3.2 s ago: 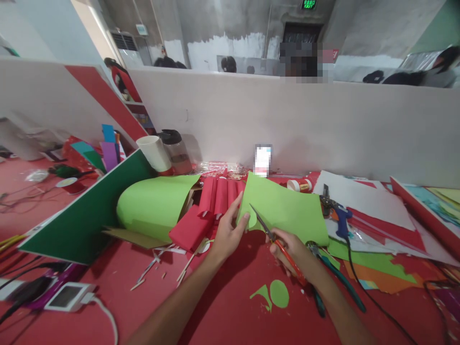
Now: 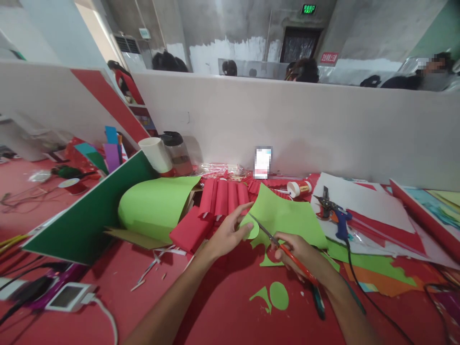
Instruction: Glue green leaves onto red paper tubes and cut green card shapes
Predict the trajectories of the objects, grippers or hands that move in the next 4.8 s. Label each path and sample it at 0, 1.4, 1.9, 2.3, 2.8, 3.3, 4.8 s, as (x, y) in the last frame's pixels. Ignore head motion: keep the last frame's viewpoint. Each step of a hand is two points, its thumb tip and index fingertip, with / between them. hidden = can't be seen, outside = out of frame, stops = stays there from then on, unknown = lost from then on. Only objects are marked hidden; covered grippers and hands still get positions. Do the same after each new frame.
red-handled scissors: (277, 244) (277, 239) (278, 227) (278, 209) stops
green card sheet with round holes: (286, 221) (285, 225) (279, 220) (275, 219) (272, 219) (269, 214) (269, 219)
green card circle: (252, 229) (249, 220) (248, 210) (251, 194) (251, 193) (251, 190) (249, 195)
left hand: (257, 224)/(255, 205) (252, 215)/(248, 199) (252, 204)/(249, 189) (255, 190)/(256, 177) (254, 189)/(257, 179) (254, 186)/(255, 178) (253, 191)/(254, 183)
right hand: (270, 252)/(272, 252) (268, 245)/(268, 243) (269, 230)/(270, 233) (270, 210)/(272, 218) (269, 208)/(271, 216) (265, 208)/(267, 214) (264, 212)/(268, 216)

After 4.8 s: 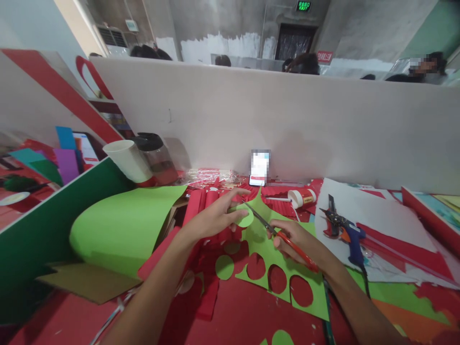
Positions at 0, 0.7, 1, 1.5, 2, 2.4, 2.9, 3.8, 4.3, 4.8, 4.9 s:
left hand: (250, 212)/(251, 198) (250, 214)/(251, 198) (249, 216)/(250, 199) (251, 216)/(251, 200) (251, 215)/(251, 199) (250, 209)/(248, 194) (249, 203)/(246, 190) stops

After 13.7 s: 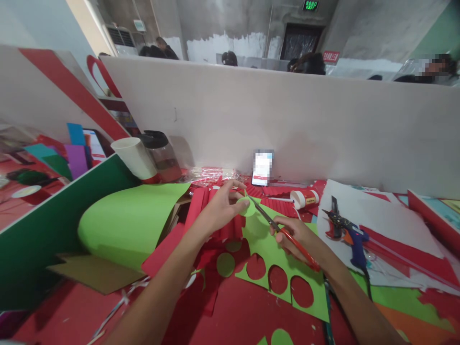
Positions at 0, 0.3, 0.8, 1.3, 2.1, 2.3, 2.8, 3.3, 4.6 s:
right hand: (268, 233)/(273, 237) (268, 234)/(271, 236) (267, 234)/(271, 237) (266, 234)/(273, 237) (267, 240)/(275, 242) stops

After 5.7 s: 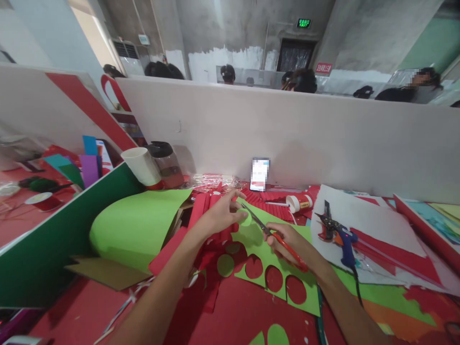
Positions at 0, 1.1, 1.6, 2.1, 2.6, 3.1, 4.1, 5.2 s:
red-handled scissors: (273, 235) (302, 244) (302, 248) (300, 247) (301, 248) (305, 248) (318, 251) (339, 271)
green card circle: (244, 218) (222, 264) (222, 262) (225, 262) (228, 262) (231, 262) (234, 245) (236, 252)
left hand: (249, 215)/(245, 202) (227, 256)/(231, 254) (219, 263)/(222, 258) (233, 261)/(235, 262) (233, 262)/(236, 265) (229, 254)/(226, 261) (231, 238)/(227, 244) (237, 245)/(237, 249)
right hand: (260, 239)/(267, 243) (303, 249)/(297, 241) (308, 256)/(309, 252) (306, 255)/(308, 253) (309, 255)/(307, 252) (312, 257)/(311, 253) (326, 262)/(323, 256) (331, 269)/(332, 253)

